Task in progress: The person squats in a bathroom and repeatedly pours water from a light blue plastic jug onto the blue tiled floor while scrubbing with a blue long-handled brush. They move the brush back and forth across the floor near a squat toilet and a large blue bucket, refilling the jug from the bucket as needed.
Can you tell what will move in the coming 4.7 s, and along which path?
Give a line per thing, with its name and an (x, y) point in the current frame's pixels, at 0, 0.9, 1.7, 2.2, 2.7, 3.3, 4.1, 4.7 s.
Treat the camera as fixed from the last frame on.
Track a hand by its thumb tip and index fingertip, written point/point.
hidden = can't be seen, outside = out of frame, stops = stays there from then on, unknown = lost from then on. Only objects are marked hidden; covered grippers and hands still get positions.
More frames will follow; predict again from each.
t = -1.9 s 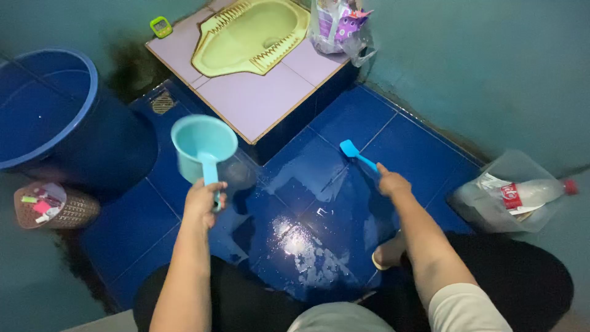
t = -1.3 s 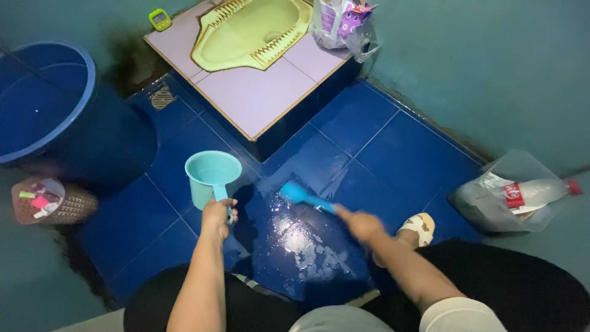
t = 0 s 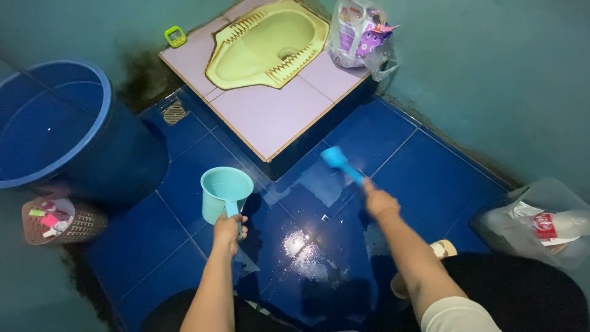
light blue plastic jug: (226, 196) (224, 197) (229, 193) (229, 192) (217, 202) (213, 206) (225, 200) (228, 178)
blue long-handled brush: (352, 172) (343, 173) (367, 182) (365, 177) (318, 204) (341, 191) (325, 229) (373, 191)
left hand: (240, 217)/(239, 216) (239, 218)/(239, 217) (242, 217)/(239, 214) (242, 218)/(238, 215) (234, 223)/(232, 220) (230, 225)/(227, 224) (240, 221)/(238, 219) (246, 211)/(242, 208)
right hand: (372, 196)/(367, 180) (356, 196)/(355, 180) (377, 204)/(380, 191) (385, 202)/(380, 186) (344, 225)/(335, 208) (366, 222)/(358, 212) (366, 244)/(346, 227) (393, 222)/(388, 202)

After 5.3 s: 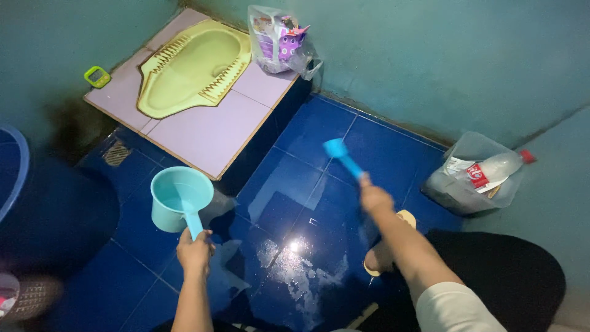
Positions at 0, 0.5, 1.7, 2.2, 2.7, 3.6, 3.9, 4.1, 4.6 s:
light blue plastic jug: (182, 200) (183, 202) (185, 208) (180, 218) (186, 220) (186, 217) (144, 221) (118, 238) (136, 233)
blue long-handled brush: (352, 166) (395, 150) (310, 173) (366, 170) (356, 184) (313, 219) (311, 193) (317, 182) (292, 195)
left hand: (208, 233)/(206, 229) (204, 234)/(207, 231) (202, 234)/(204, 232) (199, 242)/(201, 241) (204, 243)/(202, 242) (207, 239)/(205, 238) (167, 243)/(167, 240) (154, 256)/(154, 254) (164, 251)/(165, 249)
right hand: (363, 184)/(364, 171) (395, 172)/(402, 156) (326, 189)/(326, 182) (380, 187)/(388, 186) (377, 192)/(382, 203) (334, 230)/(344, 227) (330, 206)/(340, 205) (330, 201)/(336, 200) (314, 205)/(319, 209)

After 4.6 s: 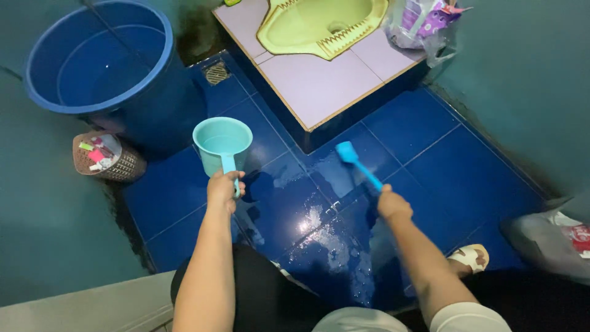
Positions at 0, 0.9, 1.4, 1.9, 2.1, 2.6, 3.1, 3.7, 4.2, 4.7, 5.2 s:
light blue plastic jug: (222, 148) (225, 150) (224, 150) (229, 146) (229, 146) (230, 142) (242, 132) (240, 133) (249, 130) stops
blue long-handled brush: (366, 173) (319, 184) (372, 155) (353, 134) (334, 143) (365, 128) (364, 125) (352, 131) (346, 131) stops
left hand: (238, 173)/(239, 172) (241, 173)/(242, 173) (240, 175)/(240, 174) (244, 177)/(236, 176) (244, 175)/(233, 176) (243, 172)/(234, 172) (253, 165)/(243, 164) (252, 163)/(241, 164) (261, 167)/(250, 163) (258, 163)/(248, 161) (256, 165)/(245, 164)
right hand: (386, 191)/(386, 197) (330, 203)/(331, 190) (385, 153)/(392, 155) (364, 130)/(371, 127) (347, 139)/(352, 135) (372, 124)/(385, 122) (372, 121)/(377, 113) (360, 128)/(362, 126) (351, 128)/(354, 122) (356, 129)/(361, 130) (350, 133)/(356, 134)

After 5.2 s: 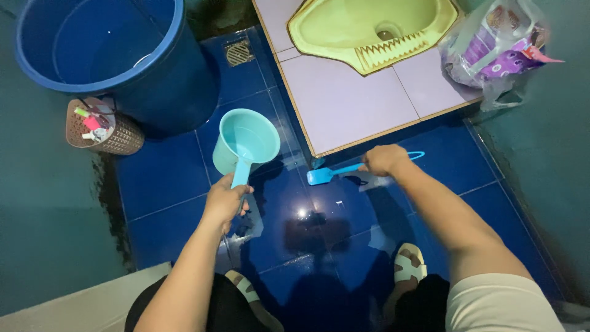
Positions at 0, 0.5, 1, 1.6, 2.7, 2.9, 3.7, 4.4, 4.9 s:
light blue plastic jug: (246, 145) (251, 141) (250, 145) (240, 146) (243, 139) (223, 146) (234, 159) (235, 151) (229, 152)
blue long-handled brush: (360, 166) (388, 159) (394, 165) (392, 164) (392, 167) (387, 171) (322, 188) (311, 183) (308, 164)
left hand: (246, 189)/(237, 179) (251, 188)/(246, 179) (249, 192)/(245, 183) (244, 191)/(236, 180) (248, 188)/(240, 176) (236, 188)/(232, 180) (244, 198)/(243, 191) (243, 189)/(242, 181) (239, 188)/(240, 183)
right hand: (364, 167)/(370, 168) (397, 155)/(403, 161) (399, 166)/(408, 166) (401, 162)/(406, 163) (402, 168)/(406, 169) (397, 180)/(409, 176) (334, 204)/(327, 191) (323, 201)/(324, 191) (318, 175)/(319, 167)

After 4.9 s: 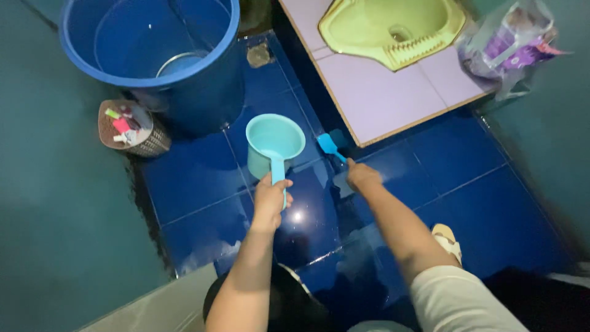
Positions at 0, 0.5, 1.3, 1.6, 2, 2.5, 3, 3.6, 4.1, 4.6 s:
light blue plastic jug: (275, 148) (272, 146) (265, 146) (267, 146) (267, 143) (265, 145) (259, 146) (251, 122) (240, 138) (240, 139)
blue long-handled brush: (341, 158) (340, 153) (357, 179) (337, 152) (368, 187) (365, 192) (358, 198) (317, 195) (329, 158) (303, 170)
left hand: (288, 182)/(286, 178) (286, 180)/(280, 174) (283, 179)/(275, 174) (282, 176)/(278, 173) (282, 174)/(280, 171) (280, 172)/(280, 171) (275, 178)/(267, 170) (257, 188)/(256, 168) (267, 176)/(255, 167) (268, 176)/(254, 167)
right hand: (354, 168)/(350, 160) (346, 152)/(355, 161) (382, 207)/(371, 186) (350, 171)/(349, 157) (390, 207)/(384, 191) (387, 215)/(378, 197) (374, 228)/(366, 204) (344, 210)/(335, 200) (341, 174)/(339, 175) (322, 187)/(313, 178)

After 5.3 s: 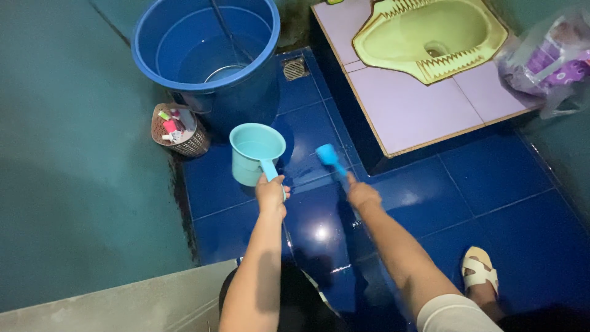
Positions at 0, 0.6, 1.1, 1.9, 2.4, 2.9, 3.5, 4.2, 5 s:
light blue plastic jug: (256, 155) (261, 152) (284, 141) (322, 151) (340, 148) (348, 152) (360, 152) (354, 159) (327, 147)
blue long-handled brush: (340, 170) (361, 181) (433, 204) (414, 208) (426, 205) (469, 208) (487, 214) (444, 228) (488, 249)
left hand: (282, 178)/(270, 175) (284, 175)/(275, 172) (302, 166)/(295, 161) (341, 181)/(325, 172) (346, 194)/(339, 182) (350, 196)/(342, 185) (357, 197)/(350, 185) (351, 202)/(346, 190) (323, 187)/(317, 173)
right hand: (355, 193)/(349, 175) (375, 208)/(371, 188) (454, 234)/(445, 211) (439, 230)/(427, 212) (451, 239)/(440, 218) (477, 224)/(473, 237) (496, 230)/(481, 242) (457, 259)/(454, 257) (532, 299)/(507, 265)

